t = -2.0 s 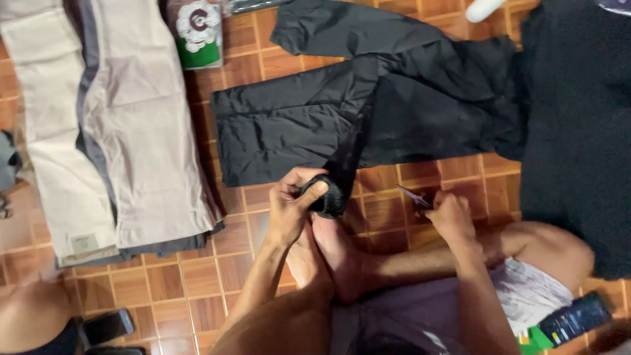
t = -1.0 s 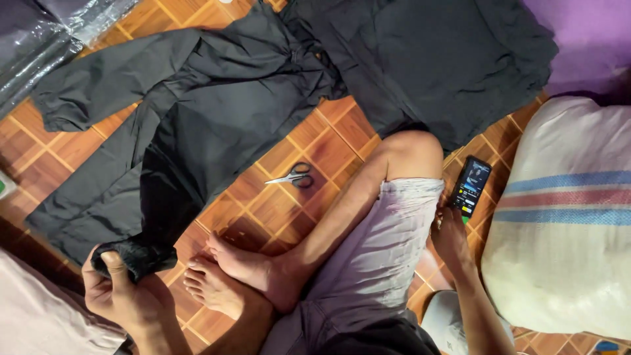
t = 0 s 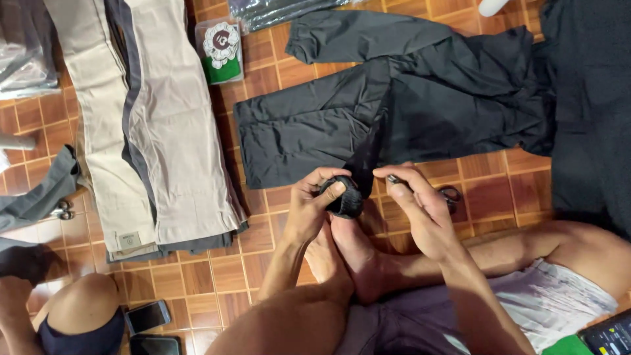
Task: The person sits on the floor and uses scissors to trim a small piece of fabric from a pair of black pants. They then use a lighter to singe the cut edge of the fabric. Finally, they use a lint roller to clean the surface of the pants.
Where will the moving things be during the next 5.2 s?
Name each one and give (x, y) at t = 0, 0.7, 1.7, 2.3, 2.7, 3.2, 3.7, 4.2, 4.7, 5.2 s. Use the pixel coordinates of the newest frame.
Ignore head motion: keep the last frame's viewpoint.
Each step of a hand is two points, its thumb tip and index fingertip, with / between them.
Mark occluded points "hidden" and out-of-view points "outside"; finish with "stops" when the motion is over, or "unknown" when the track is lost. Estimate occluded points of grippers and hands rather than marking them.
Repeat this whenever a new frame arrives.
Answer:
black garment with elastic cuffs: (392, 108) (383, 104) stops
small yellow lighter: (396, 181) (371, 182) (370, 184) (373, 186) (374, 188) (373, 186) (376, 189) (371, 190) (390, 193) (372, 210)
left hand: (345, 182)/(345, 170) (349, 184)/(345, 172) (359, 187)/(351, 175) (354, 187)/(353, 173) (355, 188)/(356, 175) (355, 189)/(356, 177) (354, 189)/(355, 177) (355, 187)/(356, 176) (352, 186)/(350, 174) (349, 185)/(349, 176)
right hand: (395, 183)/(375, 170) (375, 168)/(362, 192) (378, 167)/(367, 191) (378, 171)/(371, 195) (375, 174)/(366, 196) (381, 172)/(371, 197) (377, 176)/(370, 198) (373, 178)/(370, 203) (382, 196)/(378, 179) (361, 215)/(357, 183)

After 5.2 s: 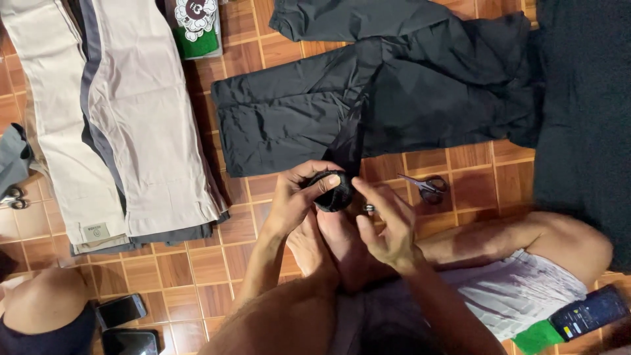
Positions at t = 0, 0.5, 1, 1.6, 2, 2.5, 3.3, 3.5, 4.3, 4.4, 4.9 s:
black garment with elastic cuffs: (381, 93) (380, 93) (378, 92) (377, 91) (378, 91) (378, 91) (384, 92) (400, 94) (451, 107) (450, 106) (443, 106)
small yellow lighter: (370, 209) (365, 185) (362, 185) (360, 185) (360, 186) (362, 187) (384, 184) (421, 189) (475, 205) (473, 205) (466, 209)
left hand: (342, 179)/(342, 169) (346, 182)/(346, 173) (351, 185)/(350, 175) (349, 183)/(346, 172) (349, 185)/(346, 173) (344, 177)/(349, 171) (365, 179)/(368, 171) (409, 178)/(411, 169) (486, 191)/(484, 186) (486, 192)/(485, 187) (485, 196)/(484, 189)
right hand: (356, 213)/(352, 178) (373, 170)/(361, 198) (370, 171)/(361, 199) (368, 171)/(357, 199) (367, 172)/(359, 201) (361, 173)/(362, 202) (385, 173)/(380, 197) (429, 170)/(419, 182) (490, 191)/(464, 202) (486, 192)/(460, 205) (478, 202)/(459, 213)

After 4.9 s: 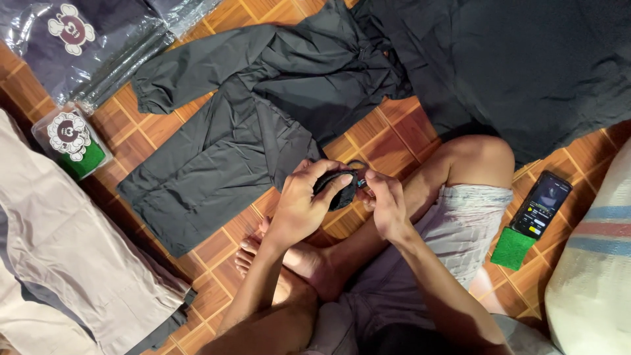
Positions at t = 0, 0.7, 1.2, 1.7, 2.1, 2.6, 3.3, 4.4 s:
small yellow lighter: (363, 183) (361, 182) (362, 212) (372, 189) (358, 185) (359, 185) (358, 187) (369, 196)
left hand: (347, 175)/(347, 167) (345, 178)/(345, 170) (340, 176)/(340, 169) (338, 178)/(339, 171) (340, 179)/(340, 171) (340, 180)/(340, 172) (340, 181)/(340, 173) (335, 178)/(335, 171)
right hand: (368, 173)/(360, 190) (365, 167)/(352, 190) (356, 215)/(354, 174) (381, 182)/(357, 187) (363, 175)/(349, 189) (366, 175)/(353, 189) (362, 172)/(345, 187) (377, 184)/(355, 194)

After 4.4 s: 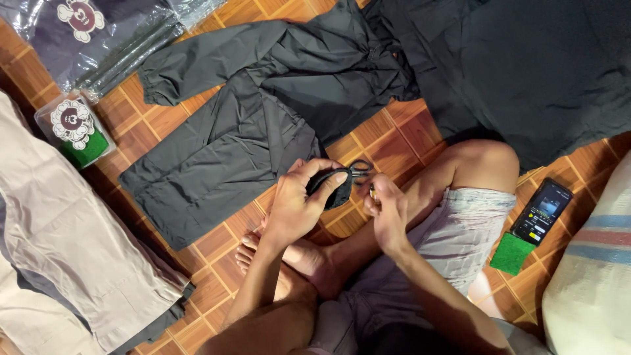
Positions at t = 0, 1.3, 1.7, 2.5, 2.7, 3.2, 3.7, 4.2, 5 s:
small yellow lighter: (374, 194) (361, 184) (359, 209) (368, 185) (364, 186) (365, 187) (361, 187) (358, 209) (359, 223)
left hand: (343, 174)/(342, 167) (345, 178)/(346, 171) (341, 171)/(340, 164) (346, 181)/(345, 173) (347, 182)/(347, 174) (347, 181)/(346, 174) (347, 182)/(346, 173) (341, 175)/(340, 167) (328, 174)/(333, 167)
right hand: (383, 182)/(359, 192) (368, 175)/(351, 184) (375, 208)/(366, 173) (374, 174)/(361, 189) (370, 175)/(353, 186) (371, 179)/(361, 194) (366, 178)/(351, 190) (360, 213)/(352, 171) (356, 222)/(344, 192)

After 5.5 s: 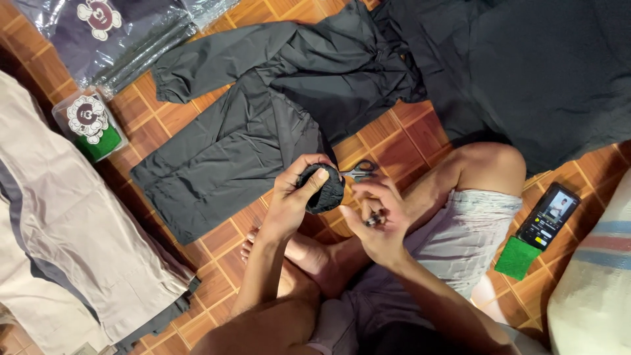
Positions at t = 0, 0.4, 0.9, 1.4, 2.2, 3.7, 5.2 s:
black garment with elastic cuffs: (285, 115) (277, 113) (257, 124) (252, 122) stops
small yellow lighter: (375, 220) (334, 207) (269, 244) (286, 214) (286, 215) (294, 198) (309, 185)
left hand: (327, 167)/(334, 161) (282, 175)/(265, 172) (243, 217)/(228, 214) (247, 223)/(234, 205) (220, 216)/(234, 214) (251, 209)/(206, 200) (178, 219)/(199, 234)
right hand: (339, 204)/(352, 189) (304, 199)/(313, 190) (249, 231)/(243, 227) (262, 205)/(260, 188) (266, 207)/(260, 189) (272, 187)/(273, 181) (275, 178)/(292, 202)

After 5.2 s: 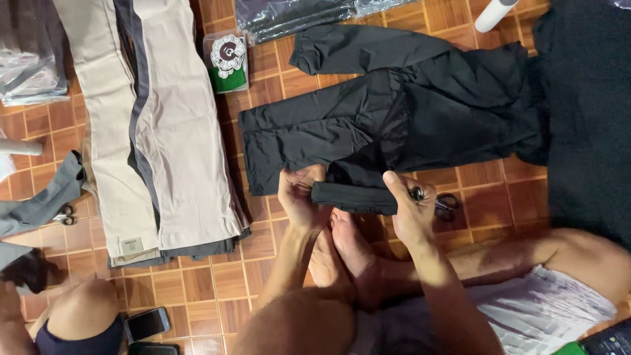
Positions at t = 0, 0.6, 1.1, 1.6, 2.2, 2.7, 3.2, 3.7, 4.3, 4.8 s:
black garment with elastic cuffs: (396, 113) (395, 113) (397, 115) (397, 113) (398, 113) (396, 112) (388, 115) (376, 110) (387, 116) (388, 116)
small yellow lighter: (417, 194) (423, 200) (425, 206) (416, 205) (422, 208) (419, 206) (377, 197) (322, 199) (395, 221) (408, 226)
left hand: (299, 171)/(308, 193) (298, 172)/(309, 196) (296, 173)/(307, 197) (297, 170)/(319, 173) (299, 182)/(323, 162) (319, 167)/(329, 165) (321, 188)/(317, 171) (285, 167)/(265, 151) (257, 148)/(248, 156) (257, 150)/(253, 150)
right hand: (386, 174)/(392, 202) (386, 180)/(407, 214) (390, 184)/(406, 217) (419, 178)/(411, 191) (419, 198)/(417, 174) (410, 185)/(410, 172) (367, 183)/(370, 187) (300, 184)/(292, 172) (396, 225)/(391, 215) (416, 201)/(419, 187)

